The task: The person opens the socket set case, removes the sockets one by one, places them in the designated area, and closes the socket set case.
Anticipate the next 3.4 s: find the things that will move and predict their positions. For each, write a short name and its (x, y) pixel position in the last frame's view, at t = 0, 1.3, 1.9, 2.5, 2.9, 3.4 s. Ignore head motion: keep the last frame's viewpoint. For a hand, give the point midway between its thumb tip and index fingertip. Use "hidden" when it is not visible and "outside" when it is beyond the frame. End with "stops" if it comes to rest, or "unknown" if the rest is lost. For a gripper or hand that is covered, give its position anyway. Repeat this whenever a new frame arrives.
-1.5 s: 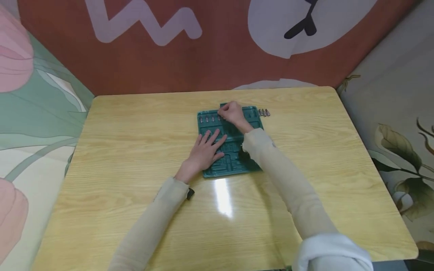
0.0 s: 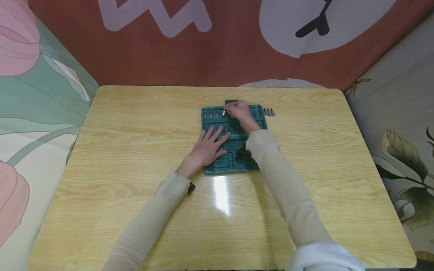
small silver socket: (224, 113) (273, 109) (282, 113) (277, 112) stops
right hand: (226, 107) (275, 103) (284, 107) (278, 108) (281, 108) (282, 111)

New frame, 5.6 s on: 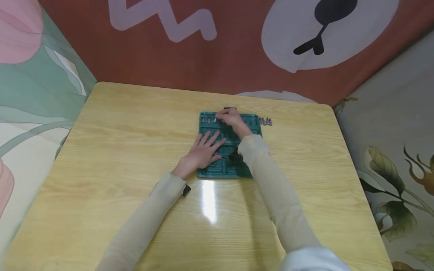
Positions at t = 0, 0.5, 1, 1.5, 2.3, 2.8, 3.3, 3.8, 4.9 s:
small silver socket: (215, 120) (219, 118) (229, 114) (271, 116) (275, 122) stops
right hand: (218, 114) (222, 112) (231, 107) (274, 108) (278, 118) (277, 117) (279, 116) (279, 114) (211, 115)

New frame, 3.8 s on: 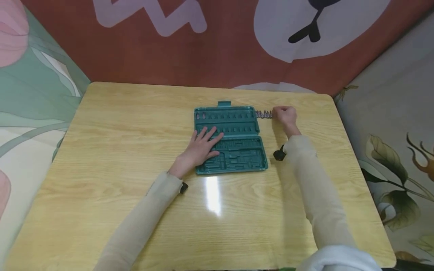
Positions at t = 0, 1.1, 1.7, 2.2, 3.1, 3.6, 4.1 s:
small silver socket: (204, 116) (204, 116) (203, 116) (207, 113) (252, 111) (276, 114) (274, 114)
right hand: (276, 108) (206, 111) (205, 111) (210, 107) (255, 106) (279, 111) (275, 114)

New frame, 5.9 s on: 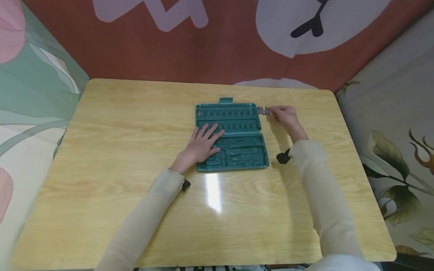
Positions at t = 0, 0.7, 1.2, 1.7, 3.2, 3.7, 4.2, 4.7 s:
small silver socket: (199, 112) (199, 112) (199, 113) (199, 112) (244, 104) (267, 107) (281, 113) (281, 112)
right hand: (271, 107) (203, 109) (202, 109) (201, 110) (246, 98) (270, 101) (285, 107) (282, 108)

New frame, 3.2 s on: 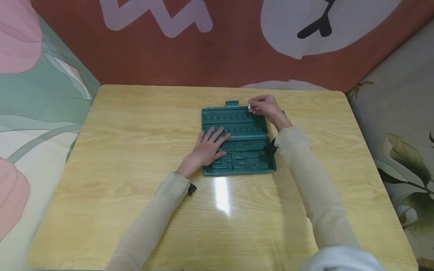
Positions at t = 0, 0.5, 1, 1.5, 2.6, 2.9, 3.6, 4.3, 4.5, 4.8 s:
green plastic socket case: (237, 139) (237, 139) (237, 139) (237, 139) (237, 139) (237, 139) (235, 136) (235, 134) (236, 138) (236, 149)
small silver socket: (250, 107) (274, 109) (289, 115) stops
right hand: (252, 101) (277, 103) (292, 109) (290, 110) (281, 123) (268, 124) (267, 123) (269, 118) (269, 122) (275, 136)

